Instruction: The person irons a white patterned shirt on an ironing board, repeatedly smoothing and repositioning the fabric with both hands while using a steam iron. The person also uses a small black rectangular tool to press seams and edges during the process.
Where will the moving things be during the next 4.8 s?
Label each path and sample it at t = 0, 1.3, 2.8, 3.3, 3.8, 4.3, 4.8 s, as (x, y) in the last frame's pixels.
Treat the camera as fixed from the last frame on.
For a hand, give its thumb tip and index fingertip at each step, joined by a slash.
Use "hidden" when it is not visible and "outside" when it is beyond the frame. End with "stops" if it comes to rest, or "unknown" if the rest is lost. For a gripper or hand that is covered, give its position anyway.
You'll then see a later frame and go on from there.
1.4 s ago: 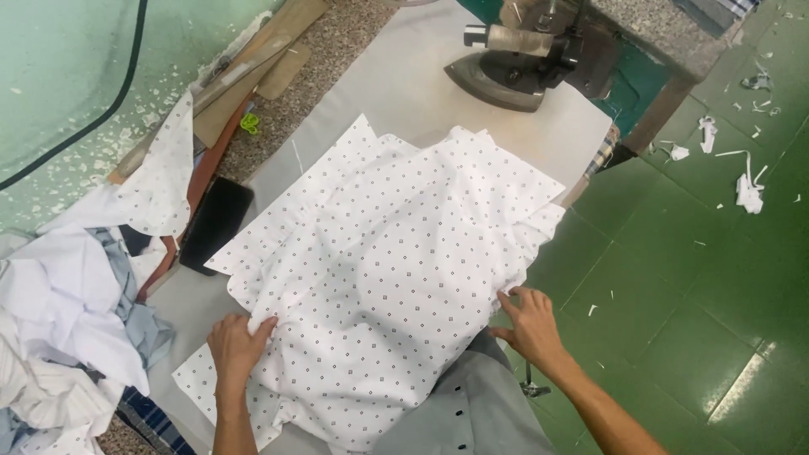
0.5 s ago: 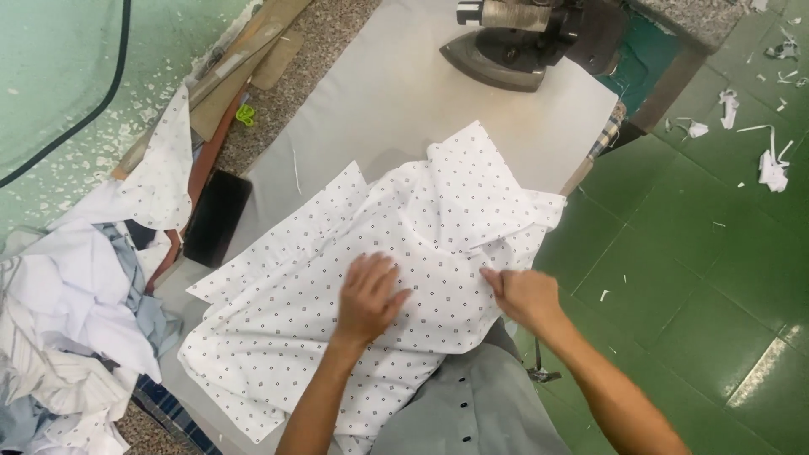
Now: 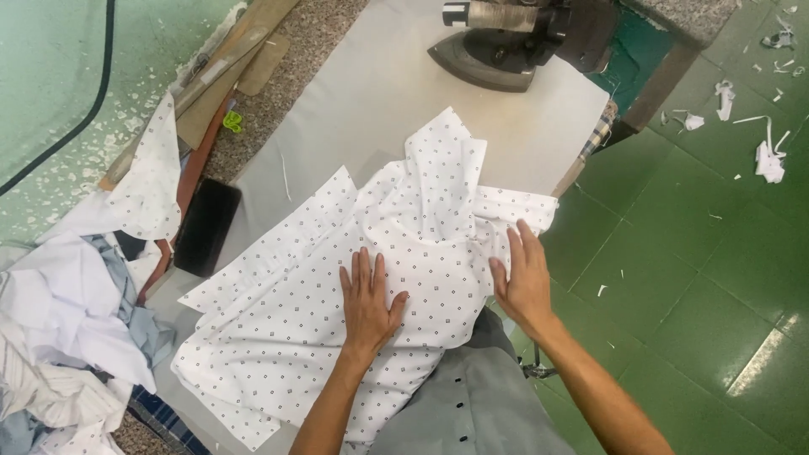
white patterned shirt: (360, 291) (368, 283) (350, 305) (320, 314) (319, 312) (342, 290) (364, 286)
steam iron: (497, 45) (500, 42) (573, 121) (441, 296) (445, 290) (583, 224) (572, 12)
left hand: (405, 291)/(382, 254) (469, 283)/(416, 282) (381, 292)/(335, 291) (362, 329)/(324, 306) (391, 327)/(352, 291) (396, 303)/(348, 293) (438, 274)/(393, 283)
right hand: (496, 257)/(508, 229) (535, 28)/(521, 1) (551, 123)/(575, 92) (414, 318)/(424, 286) (411, 315)/(428, 286) (567, 207)/(577, 192) outside

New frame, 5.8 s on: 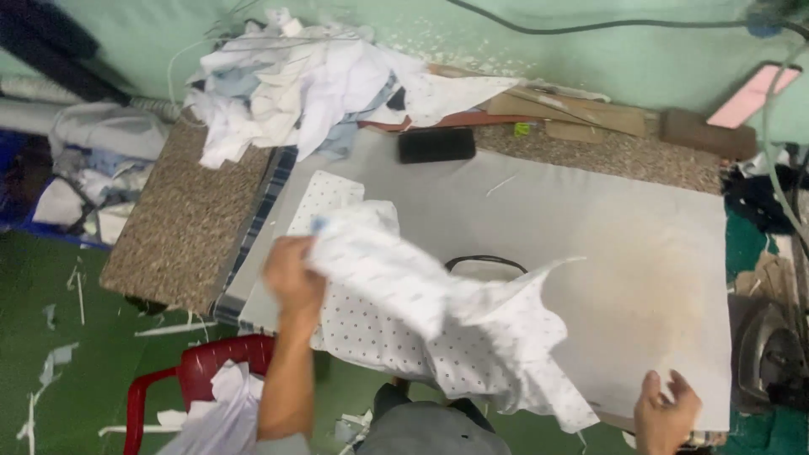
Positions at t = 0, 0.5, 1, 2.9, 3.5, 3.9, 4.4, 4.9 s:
white patterned shirt: (417, 310) outside outside (157, 321) (330, 237) (329, 232) (368, 214) (405, 211)
steam iron: (769, 354) (769, 354) (769, 354) (769, 354) (769, 354) (769, 354) (769, 354) (784, 362)
round beige and black pressing pad: (487, 269) (454, 322) (199, 214) (199, 214) hidden hidden hidden hidden
left hand: (302, 246)/(315, 241) outside outside (38, 235)/(28, 239) (485, 213)/(475, 212) (479, 304)/(480, 261) (472, 307)/(479, 260) (457, 305)/(471, 256)
right hand: (654, 373)/(673, 374) (476, 334)/(480, 328) outside (251, 355)/(262, 364) (470, 334)/(462, 327) (468, 332)/(463, 326) (482, 352)/(487, 359) outside

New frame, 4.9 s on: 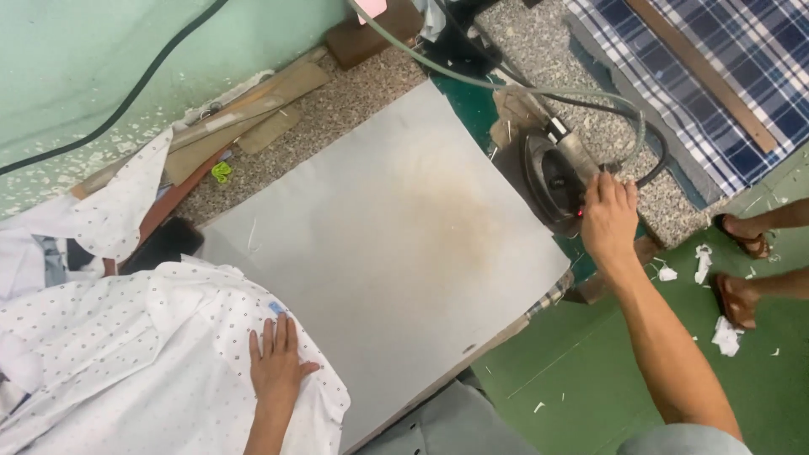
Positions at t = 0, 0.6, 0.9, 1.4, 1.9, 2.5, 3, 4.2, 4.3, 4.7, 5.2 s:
white patterned shirt: (171, 367) (127, 454) outside (167, 402) (257, 453) (257, 453) outside (131, 386) (141, 374) (139, 382) (139, 382)
steam iron: (562, 177) (560, 218) (417, 376) (350, 372) (358, 374) (351, 378) (354, 366) (342, 366) stops
left hand: (318, 365)/(287, 320) (323, 364)/(292, 321) (319, 368)/(293, 325) (289, 365)/(277, 321) (330, 430)/(334, 415) outside outside (283, 298)/(273, 285) (283, 302)/(274, 284) (267, 243)/(251, 225) (161, 270)/(161, 230)
right hand: (595, 196)/(595, 174) (539, 218)/(553, 195) (392, 407)/(402, 366) (303, 399)/(328, 384) (324, 405)/(323, 416) (298, 406)/(324, 391) (302, 389)/(329, 381) (288, 378)/(318, 356) (288, 369)/(317, 356) (292, 367)/(317, 354) (286, 369)/(314, 352)

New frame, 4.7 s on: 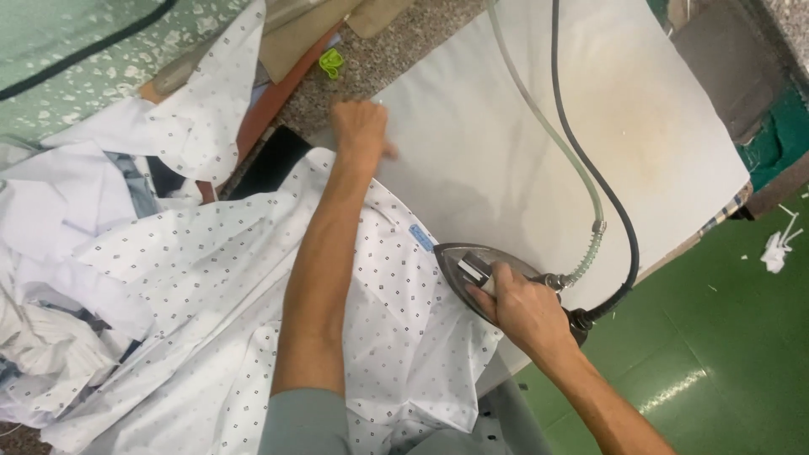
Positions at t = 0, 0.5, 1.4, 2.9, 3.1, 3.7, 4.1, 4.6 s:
white patterned shirt: (284, 310) (284, 310) (279, 338) (272, 333) stops
black rectangular pressing block: (272, 162) (285, 156) (488, 133) (488, 133) (487, 133) (403, 405) outside outside
left hand: (396, 153)/(375, 131) (277, 188)/(269, 138) (395, 279)/(377, 269) (430, 218)/(424, 179) (486, 166)/(519, 120) (394, 420)/(394, 375) outside outside/(450, 451)
right hand: (474, 292)/(497, 277) (472, 294)/(495, 275) (471, 298)/(496, 278) (478, 294)/(505, 288) (478, 288)/(509, 288) (481, 295)/(508, 291) (477, 292)/(507, 290) (478, 289)/(508, 284)

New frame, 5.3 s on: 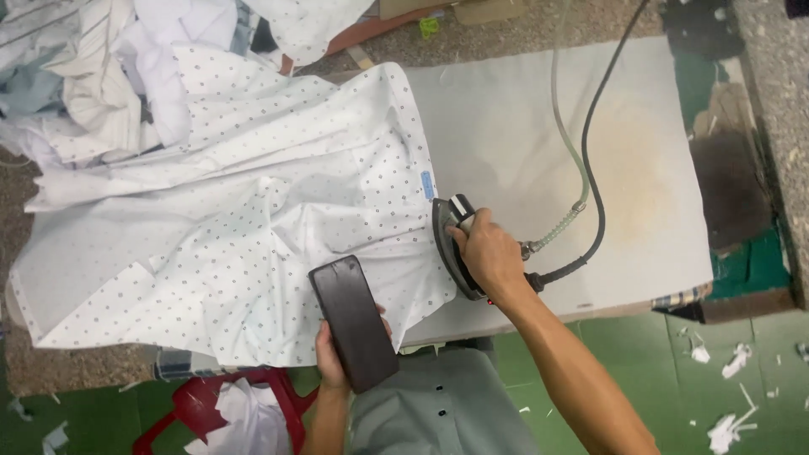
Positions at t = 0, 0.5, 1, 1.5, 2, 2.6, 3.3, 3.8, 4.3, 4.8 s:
white patterned shirt: (247, 227) (247, 227) (247, 227) (247, 227) (247, 227) (247, 227) (247, 227) (247, 227) (264, 245) (251, 224)
steam iron: (470, 249) (628, 181) (642, 184) stops
black rectangular pressing block: (354, 322) (455, 224) (459, 236) (491, 259) (488, 248) (479, 222) (480, 228) (479, 219) (487, 246) (481, 203)
left hand: (325, 319)/(371, 302) (476, 237)/(453, 214) (483, 241)/(454, 219) (441, 346)/(427, 336) (474, 327)/(464, 322) (443, 292)/(445, 292) (444, 289)/(446, 294) (445, 288)/(446, 295) (442, 287)/(445, 294) (414, 207)/(419, 214)
right hand: (452, 227)/(477, 232) (638, 169)/(666, 146) (555, 252)/(550, 221) (494, 281)/(463, 265) (468, 284)/(444, 247) (432, 225)/(432, 217) (435, 228)/(434, 224) (434, 220)/(434, 217) (442, 250)/(438, 245) (434, 185)/(438, 185)

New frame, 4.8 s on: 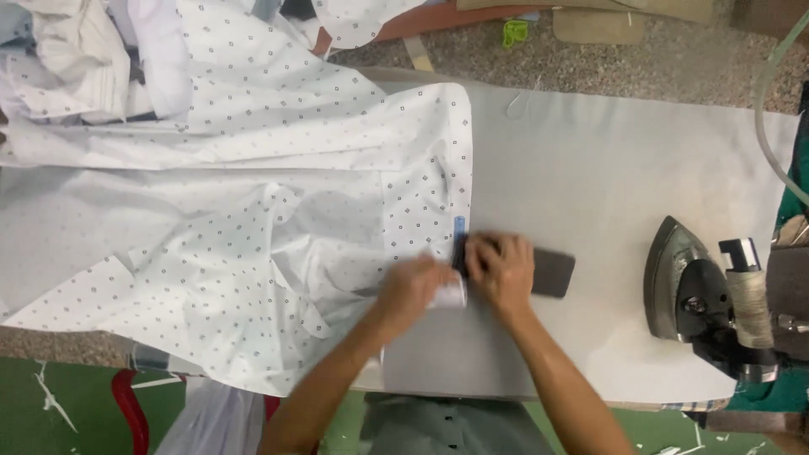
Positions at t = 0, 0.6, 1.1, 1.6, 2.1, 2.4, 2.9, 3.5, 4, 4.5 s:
white patterned shirt: (253, 221) (229, 210) (253, 259) (283, 283) (267, 267) (270, 261) (340, 244) (360, 218) (359, 219) (302, 230)
steam iron: (705, 297) (705, 297) (705, 297) (705, 297) (707, 300) (617, 337) (508, 308) (520, 306) (516, 272) (518, 261)
black rectangular pressing block: (516, 267) (558, 138) stops
left hand: (442, 270)/(446, 279) (386, 256)/(363, 234) (80, 345)/(77, 344) (445, 376)/(442, 317) (466, 257)/(484, 206) (481, 242)/(490, 209) (440, 207)/(444, 180) (577, 203)/(589, 163) (490, 191)/(487, 168) (373, 257)/(362, 248)
right hand: (470, 245)/(474, 245) (445, 264)/(449, 245) (453, 376)/(455, 375) (678, 352)/(771, 345) (730, 281)/(732, 269) (611, 360)/(639, 333) (501, 305)/(528, 301) (514, 299)/(538, 284) (523, 245)/(539, 264) (534, 234)/(548, 254)

